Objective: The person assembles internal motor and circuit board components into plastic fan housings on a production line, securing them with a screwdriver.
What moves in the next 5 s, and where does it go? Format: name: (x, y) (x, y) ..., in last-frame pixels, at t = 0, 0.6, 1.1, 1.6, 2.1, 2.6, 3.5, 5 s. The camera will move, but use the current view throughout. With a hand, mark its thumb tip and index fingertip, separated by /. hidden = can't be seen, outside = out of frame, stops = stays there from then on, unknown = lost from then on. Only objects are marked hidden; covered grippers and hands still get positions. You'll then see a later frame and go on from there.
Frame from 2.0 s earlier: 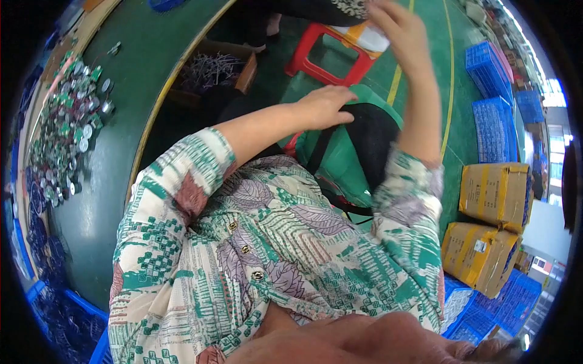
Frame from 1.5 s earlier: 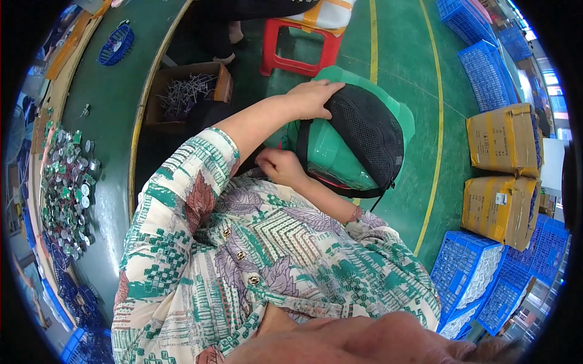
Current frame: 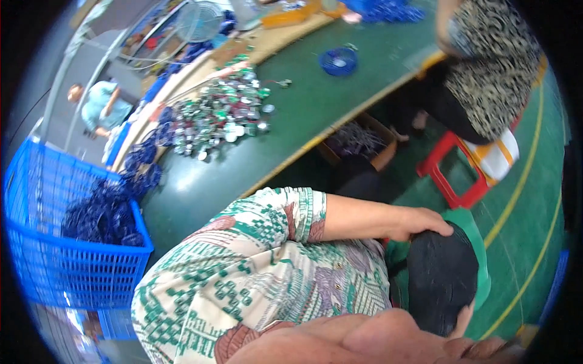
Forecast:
green plastic stool with black mesh cushion: (442, 268) (469, 246) (462, 239) (466, 245) (448, 268) (443, 272) hidden hidden
metal rake with pink handle: (211, 77) (211, 77) (211, 77) (211, 77) (211, 77) (211, 77) (211, 77) (209, 94)
blue plastic fan housing: hidden hidden hidden hidden hidden hidden (146, 179) (184, 170)
left hand: (449, 232)/(450, 236) (468, 252)/(492, 202) (466, 238)/(487, 184) (476, 242)/(492, 196) (456, 228)/(458, 228) (454, 245)/(451, 231) (167, 181)/(162, 172) (188, 182)/(188, 178)
right hand: (459, 300)/(466, 287) (436, 101)/(429, 81) (364, 27)/(347, 9) (368, 98)/(355, 72) (481, 288)/(480, 271) (472, 289)/(477, 281) (261, 188)/(243, 183) (269, 64)/(257, 51)

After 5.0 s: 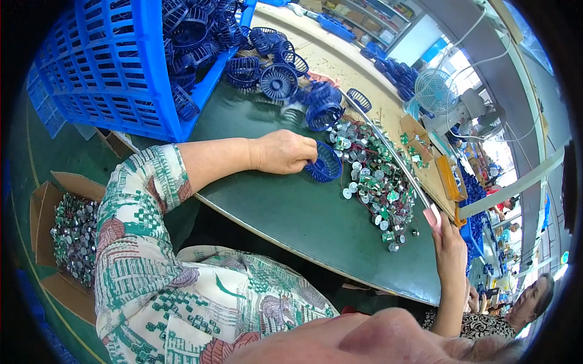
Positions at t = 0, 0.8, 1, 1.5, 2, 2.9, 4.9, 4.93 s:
metal rake with pink handle: (399, 164) (390, 132) (366, 87) (337, 93) (371, 131) (257, 19) (392, 134) (392, 134)
blue plastic fan housing: (322, 162) (324, 195) (328, 193) (327, 189) (327, 210) (326, 205) (339, 255) (339, 255)
left hand: (301, 162)/(306, 162) (307, 199)/(313, 195) (311, 196)/(317, 192) (310, 190)/(316, 187) (305, 214)/(313, 211) (307, 206)/(313, 198) (306, 250)/(316, 247) (308, 248)/(318, 244)
right hand: (435, 230)/(442, 213) (439, 219)/(442, 205) (410, 150)/(414, 146) (383, 147)/(389, 137) (435, 236)/(446, 218) (316, 78)/(322, 67) (365, 210)/(369, 206) (362, 209)/(365, 206)

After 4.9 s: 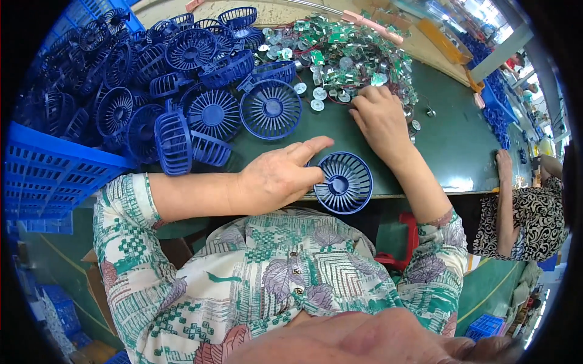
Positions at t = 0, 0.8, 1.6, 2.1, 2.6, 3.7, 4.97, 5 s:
blue plastic fan housing: (343, 182) (359, 194) (357, 194) (366, 187) (369, 186) (361, 182) (459, 144) (459, 144)
blue plastic fan housing: (271, 109) (271, 109) (271, 109) (271, 109) (271, 109) (271, 109) (329, 134) (329, 131)
small motor wired to green circuit board: hidden (412, 132) (411, 169) (406, 170) (357, 181) (352, 180) (458, 144) (458, 144)
left hand: (308, 186)/(316, 177) (315, 197)/(330, 184) (314, 192)/(327, 182) (315, 186)/(329, 176) (317, 188)/(328, 177) (313, 186)/(324, 176) (310, 187)/(338, 163) (310, 186)/(339, 156)
right hand: (355, 112)/(357, 107) (423, 100)/(416, 102) (401, 174)/(407, 160) (397, 180)/(406, 164) (356, 194)/(356, 174) (356, 193)/(352, 173) (414, 129)/(417, 125) (414, 127)/(416, 125)

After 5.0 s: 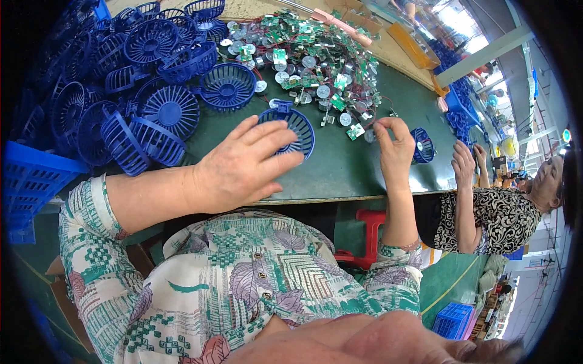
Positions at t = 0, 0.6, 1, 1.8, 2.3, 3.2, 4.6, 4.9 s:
blue plastic fan housing: (289, 133) (285, 158) (299, 166) (283, 176) (295, 173) (432, 141) (432, 141) hidden
blue plastic fan housing: (227, 86) (227, 86) (227, 86) (227, 86) (227, 86) (284, 146) (300, 175) (296, 169)
small motor wired to green circuit board: (371, 136) (344, 157) (354, 149) (296, 173) (299, 172) hidden hidden hidden
small motor wired to green circuit board: hidden hidden hidden hidden hidden hidden (354, 162) (368, 171)
left hand: (268, 188)/(298, 158) (260, 154)/(283, 141) (266, 175)/(282, 155) (272, 190)/(282, 168) (275, 187)/(286, 160) (263, 193)/(296, 176) (264, 184)/(282, 166) (260, 182)/(275, 167)
right hand: (375, 127)/(378, 126) (337, 173)/(342, 147) (349, 153)/(356, 146) (303, 186)/(304, 167) (304, 212)/(304, 177) (391, 110)/(397, 97) (350, 166)/(355, 157) (368, 170)/(375, 163)

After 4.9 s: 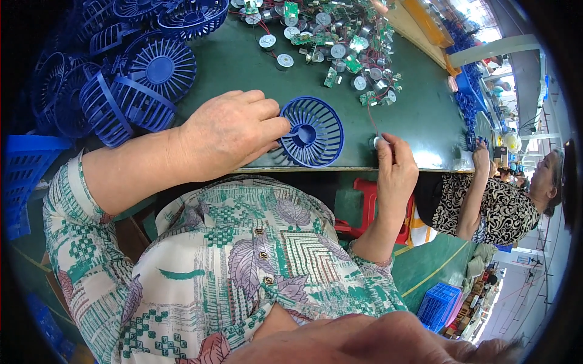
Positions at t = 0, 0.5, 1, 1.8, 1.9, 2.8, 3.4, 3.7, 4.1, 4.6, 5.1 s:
blue plastic fan housing: (311, 132) (309, 137) (305, 135) (314, 134) (325, 127) (430, 103) (430, 103) (430, 103) (430, 103) hidden hidden
blue plastic fan housing: (144, 103) (144, 103) (144, 103) (144, 103) (144, 103) (160, 102) (326, 123) (314, 124) (309, 119) (316, 125) (319, 161)
small motor wired to green circuit board: (379, 142) (316, 136) (314, 133) (315, 129) (329, 123) (428, 103) (428, 103) (428, 103) (428, 103) hidden hidden
small motor wired to green circuit board: hidden hidden hidden hidden hidden hidden hidden hidden hidden (390, 86) (341, 101)
left hand: (263, 146)/(281, 130) (271, 146)/(281, 134) (270, 143)/(280, 134) (284, 144)/(299, 127) (286, 152)/(296, 137) (291, 186)/(297, 178) (276, 143)/(332, 110) (269, 125)/(319, 91) (250, 105)/(299, 81) (269, 141)/(287, 122) (264, 166)/(287, 152)
right hand: (380, 141)/(387, 135) (316, 148)/(317, 128) (313, 147)/(314, 126) (312, 166)/(311, 133) (326, 156)/(331, 126) (173, 123)/(179, 102) (344, 139)/(342, 137) (316, 164)/(319, 152) (319, 162)/(318, 144) (391, 77)/(392, 72) (333, 102)/(337, 96)

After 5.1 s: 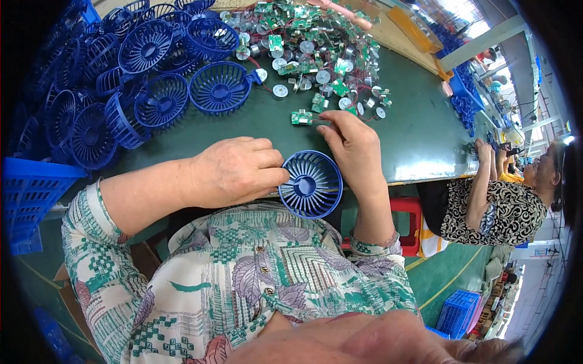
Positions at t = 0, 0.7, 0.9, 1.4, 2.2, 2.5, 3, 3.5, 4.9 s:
blue plastic fan housing: (311, 184) (312, 179) (313, 181) (312, 181) (312, 170) (312, 170) (312, 168) (315, 165) hidden
blue plastic fan housing: (220, 87) (220, 87) (220, 87) (220, 87) (220, 87) (220, 87) (220, 87) (220, 87) (289, 148)
small motor wired to green circuit board: (330, 125) (358, 108) (363, 112) (355, 142) (326, 168) (315, 168) (313, 167) (311, 165) hidden
left hand: (263, 192)/(281, 178) (269, 188)/(282, 177) (271, 190)/(277, 179) (269, 190)/(283, 177) (272, 182)/(282, 170) (274, 181)/(281, 171) (274, 179)/(281, 170) (273, 177)/(285, 158) (276, 162)/(270, 137)
right hand: (322, 127)/(326, 120) (361, 112)/(363, 101) (359, 118)/(364, 107) (350, 148)/(357, 134) (327, 176)/(333, 156) (312, 183)/(313, 162) (307, 186)/(316, 159) (312, 198)/(310, 168) (420, 123)/(407, 121)

